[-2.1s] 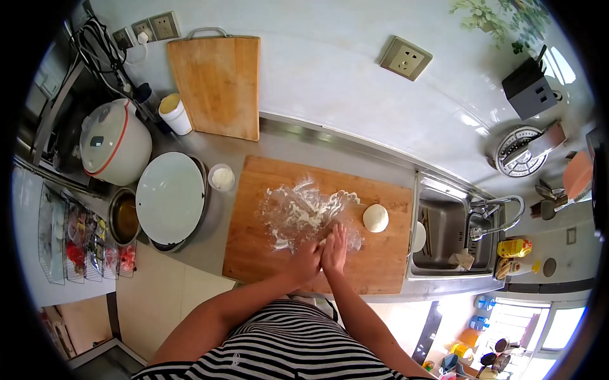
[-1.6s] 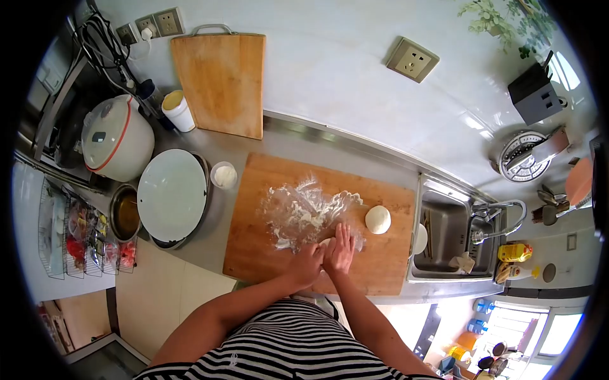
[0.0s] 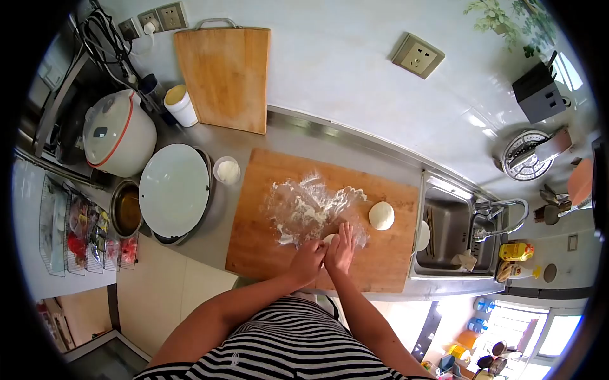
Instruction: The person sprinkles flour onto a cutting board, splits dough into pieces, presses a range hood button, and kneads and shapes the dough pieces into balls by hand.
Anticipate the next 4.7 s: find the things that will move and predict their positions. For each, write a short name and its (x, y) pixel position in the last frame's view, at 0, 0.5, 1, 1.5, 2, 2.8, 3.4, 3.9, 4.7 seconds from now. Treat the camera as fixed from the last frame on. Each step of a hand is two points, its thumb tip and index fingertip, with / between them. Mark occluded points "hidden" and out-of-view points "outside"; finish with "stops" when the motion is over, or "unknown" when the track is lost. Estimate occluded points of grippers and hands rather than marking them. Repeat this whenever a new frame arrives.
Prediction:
left hand: (325, 258)/(328, 246) (329, 255)/(330, 242) (326, 245)/(325, 233) (328, 252)/(330, 233) (328, 260)/(332, 238) (324, 259)/(323, 233) (323, 252)/(324, 227) stops
right hand: (336, 236)/(343, 224) (341, 230)/(349, 218) (343, 218)/(353, 206) (341, 220)/(347, 210) (339, 230)/(345, 220) (332, 229)/(339, 217) (341, 216)/(352, 205) stops

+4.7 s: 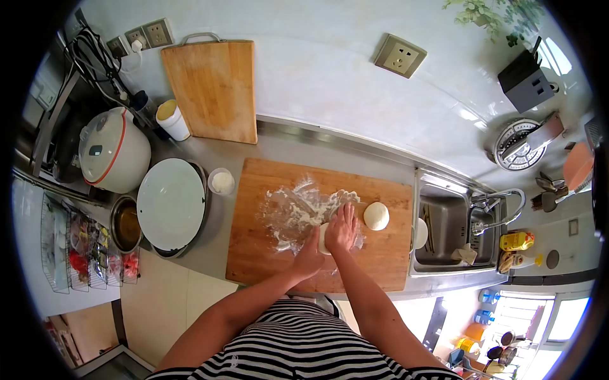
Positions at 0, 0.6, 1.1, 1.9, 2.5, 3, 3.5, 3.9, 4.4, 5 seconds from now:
white dough ball: (325, 237) (323, 247) (327, 242) (324, 236) (325, 241) (324, 240) (322, 246) (322, 247) (328, 250) (336, 254)
left hand: (322, 256)/(320, 228) (321, 266)/(323, 238) (320, 263)/(325, 237) (314, 254)/(308, 227) (320, 257)/(317, 231) (317, 251)/(320, 228) (320, 257)/(324, 231) (322, 255)/(322, 229) (325, 252)/(329, 229) (318, 263)/(326, 249)
right hand: (335, 216)/(343, 205) (331, 236)/(337, 225) (332, 234)/(338, 221) (349, 213)/(341, 207) (336, 219)/(345, 207) (333, 214)/(341, 206) (331, 220)/(340, 211) (333, 218)/(344, 210) (330, 224)/(331, 216) (357, 249)/(344, 241)

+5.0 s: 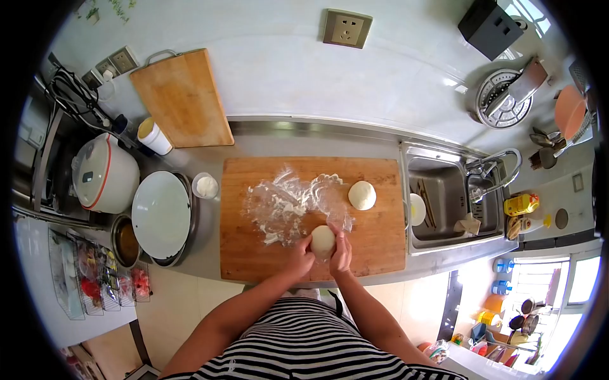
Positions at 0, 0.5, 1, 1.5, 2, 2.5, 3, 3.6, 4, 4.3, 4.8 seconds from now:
white dough ball: (323, 240) (314, 233) (318, 238) (318, 237) (292, 236) (266, 197) (248, 183) (251, 178) stops
left hand: (309, 252)/(315, 237) (288, 240)/(290, 225) (283, 243)/(285, 229) (303, 248)/(307, 236) (280, 240)/(282, 225) (257, 219)/(248, 205) (244, 189)/(236, 177) (246, 246)/(243, 224) (244, 239)/(243, 219) (244, 236)/(244, 217) unknown
right hand: (343, 232)/(330, 226) (302, 220)/(307, 204) (302, 212)/(312, 195) (324, 228)/(330, 223) (291, 236)/(301, 217) (278, 208)/(287, 186) (266, 200)/(268, 183) (334, 244)/(351, 227) (323, 241)/(340, 224) (333, 233)/(350, 215) (346, 206)/(354, 186)

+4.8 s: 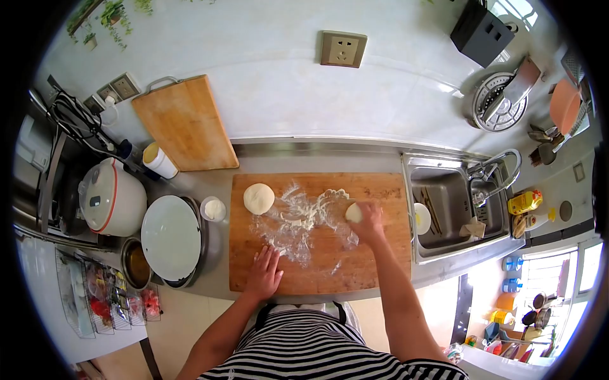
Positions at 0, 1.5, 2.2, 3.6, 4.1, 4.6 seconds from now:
white dough ball: (356, 213) (290, 255) (311, 262) (309, 262) (311, 252) (317, 259)
right hand: (352, 221)/(360, 202) (311, 241)/(315, 220) (315, 256)/(311, 245) (310, 259)/(316, 253) (315, 254)/(319, 241) (318, 259)/(321, 244)

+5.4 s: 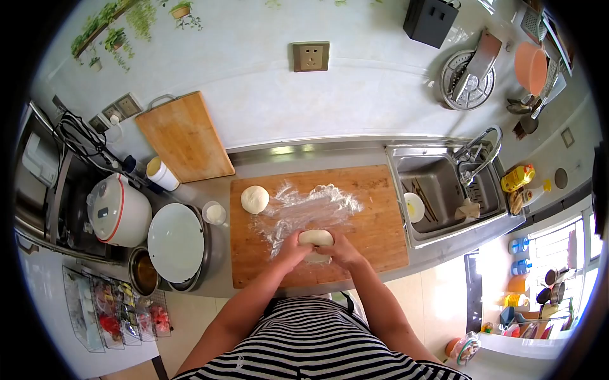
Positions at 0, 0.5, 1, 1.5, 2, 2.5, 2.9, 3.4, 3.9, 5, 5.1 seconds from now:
white dough ball: (316, 244) (315, 237) (312, 232) (304, 227) (299, 231) (297, 234) (300, 232) (335, 229) (373, 213) (342, 210) (340, 209)
left hand: (313, 247)/(309, 236) (314, 243)/(311, 231) (316, 244)/(313, 211) (307, 236)/(301, 205) (305, 242)/(301, 208) (301, 245)/(297, 213) (301, 243)/(298, 213) (334, 240)/(341, 213) (370, 222)/(373, 195) (341, 223)/(334, 215) (336, 220)/(331, 209)
right hand: (317, 250)/(314, 235) (323, 240)/(322, 224) (320, 238)/(316, 222) (311, 233)/(312, 229) (308, 235)/(310, 231) (304, 239)/(306, 235) (355, 221)/(354, 220) (448, 210)/(450, 203) (386, 217)/(380, 204) (347, 211)/(349, 198) (345, 211)/(347, 195)

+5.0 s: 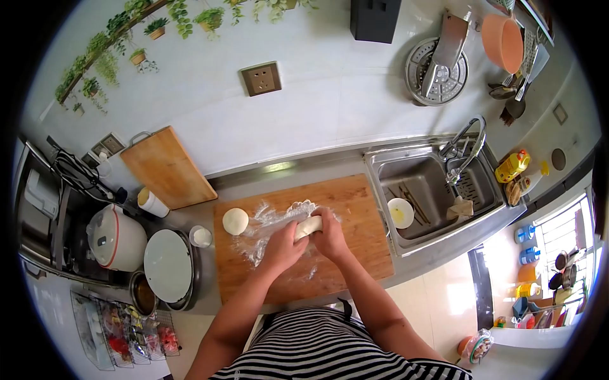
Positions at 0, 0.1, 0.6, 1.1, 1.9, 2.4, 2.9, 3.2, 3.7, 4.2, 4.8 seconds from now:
white dough ball: (308, 227) (305, 227) (293, 243) (291, 238) (289, 248) (286, 256) (287, 250) (285, 261) (287, 253) (290, 250) (292, 261)
left hand: (307, 241)/(301, 232) (301, 238)/(296, 228) (296, 254)/(289, 240) (293, 246)/(288, 234) (295, 258)/(297, 256) (293, 262)/(293, 265) (296, 249)/(289, 260) (292, 261)/(292, 273) (292, 261)/(291, 268) (297, 259)/(294, 263) (298, 291)/(301, 284)
right hand: (315, 228)/(315, 214) (311, 228)/(311, 213) (296, 246)/(296, 229) (289, 240)/(296, 226) (282, 247)/(289, 228) (280, 247)/(286, 228) (284, 245)/(287, 227) (281, 249)/(284, 232) (282, 252)/(283, 234) (287, 243)/(289, 227) (283, 245)/(286, 237)

